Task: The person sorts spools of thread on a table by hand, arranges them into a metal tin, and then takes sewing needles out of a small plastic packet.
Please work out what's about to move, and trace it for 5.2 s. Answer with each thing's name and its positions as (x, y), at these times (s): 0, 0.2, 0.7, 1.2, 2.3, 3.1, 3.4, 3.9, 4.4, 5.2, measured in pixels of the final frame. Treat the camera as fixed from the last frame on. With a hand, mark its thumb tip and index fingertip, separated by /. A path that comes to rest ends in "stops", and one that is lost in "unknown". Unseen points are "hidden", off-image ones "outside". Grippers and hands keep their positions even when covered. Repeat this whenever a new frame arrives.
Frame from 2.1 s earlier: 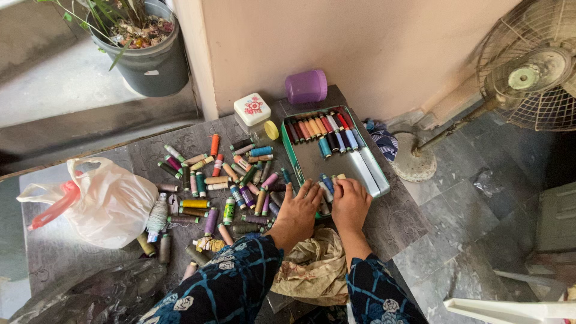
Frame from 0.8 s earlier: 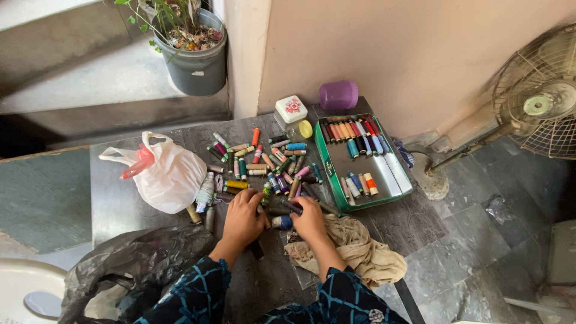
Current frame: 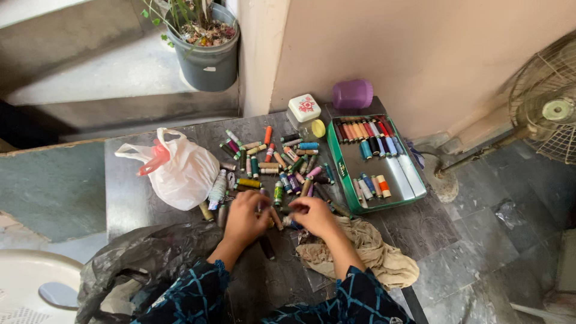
peach thread spool: (275, 218) (275, 217) (278, 218) (282, 212) (308, 175) (312, 166) (313, 141) (310, 133) (310, 166) (310, 170)
left hand: (266, 207)/(265, 198) (271, 230)/(276, 205) (271, 215)/(271, 207) (275, 210)/(274, 202) (303, 182)/(300, 165) (315, 164)/(318, 161) (308, 140)/(312, 138) (302, 129)/(308, 129) (304, 163)/(307, 164) (303, 169)/(309, 170)
right hand: (289, 217)/(289, 206) (287, 222)/(285, 206) (288, 215)/(284, 203) (291, 213)/(286, 198) (320, 177)/(315, 171) (316, 175)/(313, 164) (316, 175)/(309, 177) (321, 208)/(318, 190) (323, 175)/(317, 172) (315, 183)/(316, 157)

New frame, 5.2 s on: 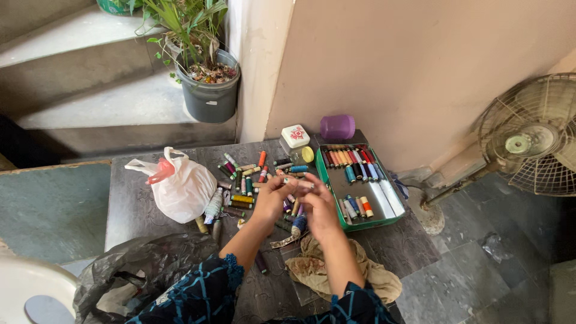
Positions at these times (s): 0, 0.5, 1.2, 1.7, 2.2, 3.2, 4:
peach thread spool: (300, 183) (293, 182) (315, 191) (306, 172) (295, 177) (313, 163) (313, 187)
left hand: (294, 181)/(299, 182) (290, 179)/(287, 180) (309, 188)/(311, 186) (301, 173)/(302, 170) (292, 178)/(292, 175) (306, 163)/(310, 160) (309, 184)/(311, 183)
right hand: (304, 194)/(305, 173) (299, 191)/(296, 194) (311, 168)/(309, 165) (307, 174)/(302, 177) (302, 180)/(304, 176) (317, 171)/(314, 168) (320, 178)/(320, 175)

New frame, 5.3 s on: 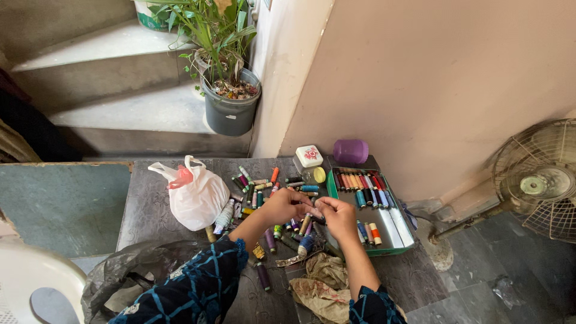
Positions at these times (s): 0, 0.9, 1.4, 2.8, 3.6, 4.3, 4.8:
peach thread spool: (311, 211) (304, 200) (311, 214) (316, 214) (304, 223) (309, 209) (310, 229)
left hand: (310, 209)/(311, 207) (299, 198)/(299, 196) (307, 213)/(308, 209) (309, 213)/(314, 212) (304, 223)/(303, 219) (304, 207)/(309, 207) (307, 226)/(308, 226)
right hand: (319, 204)/(318, 201) (307, 207)/(306, 206) (315, 206)/(315, 204) (320, 205)/(319, 203) (312, 219)/(313, 215) (309, 220)/(309, 217) (316, 218)/(316, 216)

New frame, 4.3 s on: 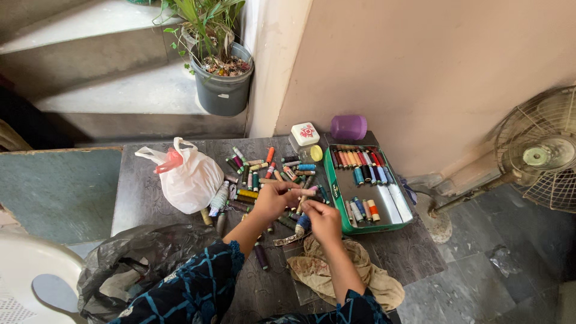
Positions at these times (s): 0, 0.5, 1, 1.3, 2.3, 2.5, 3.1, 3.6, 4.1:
peach thread spool: (304, 193) (306, 212) (307, 198) (299, 202) (308, 214) (308, 209) (320, 214) (357, 206) (380, 174)
left hand: (299, 191)/(303, 190) (303, 210)/(303, 210) (301, 196)/(304, 197) (300, 201)/(295, 199) (303, 214)/(306, 208) (305, 210)/(302, 205) (315, 218)/(319, 208) (329, 206)/(329, 193) (345, 176)/(337, 154)
right hand: (304, 204)/(305, 201) (312, 202)/(312, 199) (308, 207)/(306, 205) (305, 208)/(307, 205) (322, 204)/(315, 205) (309, 211)/(311, 205) (320, 224)/(323, 219) (352, 211)/(350, 207) (367, 196)/(367, 186)

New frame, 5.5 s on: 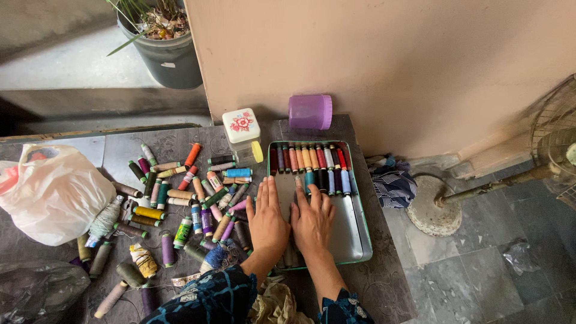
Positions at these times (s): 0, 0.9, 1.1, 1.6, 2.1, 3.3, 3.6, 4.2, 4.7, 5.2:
orange and cream thread spool: (322, 239) (322, 239) (322, 239) (319, 225) (297, 187) stops
blue thread spool: (303, 232) (303, 232) (303, 232) (303, 232) (303, 232) (303, 232) (303, 232) (303, 232) (303, 232) (301, 214)
pale beige thread spool: (313, 237) (313, 237) (313, 237) (313, 237) hidden (312, 229) (296, 200) (280, 183) (284, 185) hidden
left hand: (289, 203)/(268, 177) (283, 209)/(268, 178) (277, 217)/(268, 177) (281, 216)/(269, 176) (278, 215)/(268, 178) (278, 218)/(268, 178) (278, 216)/(268, 178) (280, 209)/(268, 179) (279, 215)/(267, 176) (279, 216)/(267, 178)
right hand: (293, 205)/(300, 188) (299, 199)/(306, 182) (319, 200)/(320, 187) (312, 231)/(321, 214) (293, 192)/(296, 183) (308, 228)/(317, 221) (295, 198)/(298, 195) (279, 193)/(277, 182) (306, 201)/(302, 190) (301, 223)/(306, 218)

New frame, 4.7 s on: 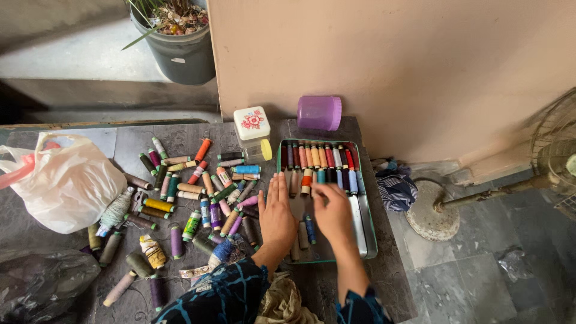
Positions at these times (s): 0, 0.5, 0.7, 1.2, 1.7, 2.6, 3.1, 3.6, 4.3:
blue thread spool: (310, 229) (308, 211) (300, 184) (291, 184) stops
light grey thread spool: (302, 235) (302, 235) (302, 235) (302, 235) (303, 219) (298, 183) stops
tan thread spool: (295, 249) (295, 249) (295, 249) (295, 249) (295, 249) (295, 249) (295, 249) (303, 234) hidden
grey thread spool: hidden hidden hidden hidden hidden hidden (307, 230) (315, 230) (327, 214)
left hand: (288, 211)/(278, 173) (287, 212)/(278, 175) (286, 211)/(278, 176) (283, 205)/(278, 174) (282, 198)/(277, 175) (281, 197)/(277, 175) (281, 209)/(279, 187) (283, 207)/(277, 185) (313, 230)/(324, 207)
right hand: (314, 199)/(311, 188) (309, 220)/(313, 216) (301, 191)/(306, 190) (302, 191)/(309, 188) (300, 221)/(309, 214) (296, 199)/(295, 187) (299, 234)/(307, 202) (303, 235)/(311, 210) (328, 223)/(330, 201)

